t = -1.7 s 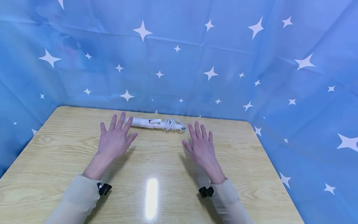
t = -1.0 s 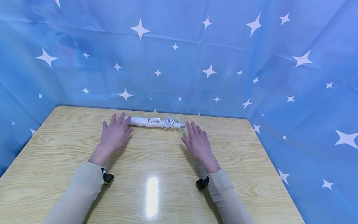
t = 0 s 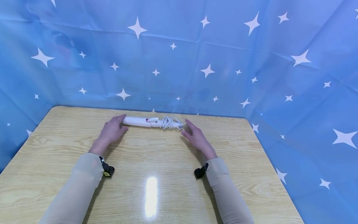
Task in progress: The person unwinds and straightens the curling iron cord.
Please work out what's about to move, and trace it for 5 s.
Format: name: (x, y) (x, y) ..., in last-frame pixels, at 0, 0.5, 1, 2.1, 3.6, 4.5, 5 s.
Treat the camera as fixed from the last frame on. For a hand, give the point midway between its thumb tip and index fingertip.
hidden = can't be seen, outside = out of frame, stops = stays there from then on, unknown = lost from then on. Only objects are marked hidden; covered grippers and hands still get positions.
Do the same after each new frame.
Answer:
white curling iron with cord: (152, 123) (152, 123) (152, 123) (152, 125) (149, 131) stops
left hand: (130, 121) (132, 120) (134, 120) (134, 123) (132, 130) stops
right hand: (188, 125) (184, 124) (183, 124) (184, 130) (188, 136) stops

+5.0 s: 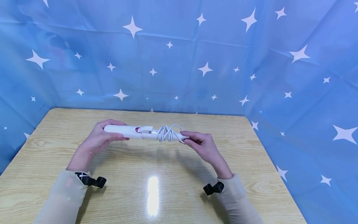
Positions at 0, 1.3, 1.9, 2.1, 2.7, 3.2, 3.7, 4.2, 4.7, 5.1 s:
left hand: (128, 132) (127, 131) (129, 134) (130, 135) (128, 135) (125, 133) (121, 132) stops
right hand: (187, 138) (194, 125) (186, 129) (187, 130) (189, 128) (195, 133) (201, 138) (200, 141) (195, 142) (183, 148)

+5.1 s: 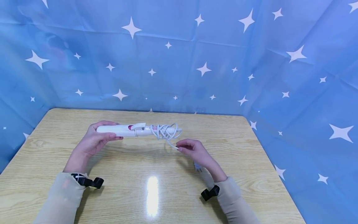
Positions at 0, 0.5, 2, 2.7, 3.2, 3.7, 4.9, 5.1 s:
white curling iron with cord: (138, 130) (136, 130) (131, 130) (133, 132) (132, 131) stops
left hand: (120, 131) (119, 131) (114, 131) (115, 132) (115, 132) stops
right hand: (182, 147) (186, 148) (200, 144) (184, 130) (183, 137) (190, 139) (201, 136) (199, 136)

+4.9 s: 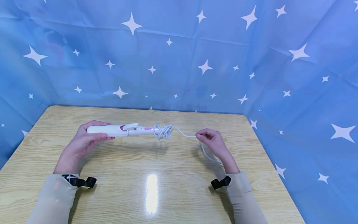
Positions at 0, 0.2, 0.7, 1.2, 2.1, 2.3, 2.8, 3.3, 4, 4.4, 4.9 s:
right hand: (202, 135) (200, 135) (191, 130) (181, 133) (192, 140) (197, 138) (198, 139) (196, 138) (182, 131) (176, 133) (178, 136)

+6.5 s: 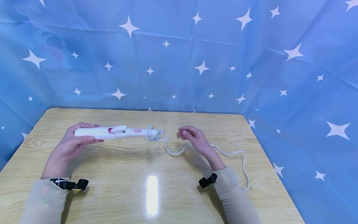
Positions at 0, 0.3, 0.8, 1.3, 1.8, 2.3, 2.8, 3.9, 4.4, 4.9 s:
right hand: (185, 131) (173, 131) (175, 142) (181, 141) (187, 138) (195, 134) (197, 135) (182, 128) (169, 129) (169, 135)

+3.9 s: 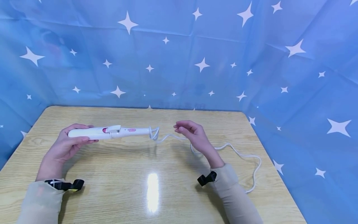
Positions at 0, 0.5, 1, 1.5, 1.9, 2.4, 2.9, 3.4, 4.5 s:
white curling iron with cord: (112, 132) (115, 134) (111, 133) (103, 131) (102, 132) (102, 132) (106, 133) (110, 132) (88, 132)
left hand: (93, 134) (96, 133) (92, 134) (84, 134) (81, 135) (82, 135) (87, 134) (92, 134) (68, 136)
right hand: (182, 126) (169, 127) (170, 133) (178, 142) (186, 134) (184, 134) (173, 135) (163, 141) (183, 129)

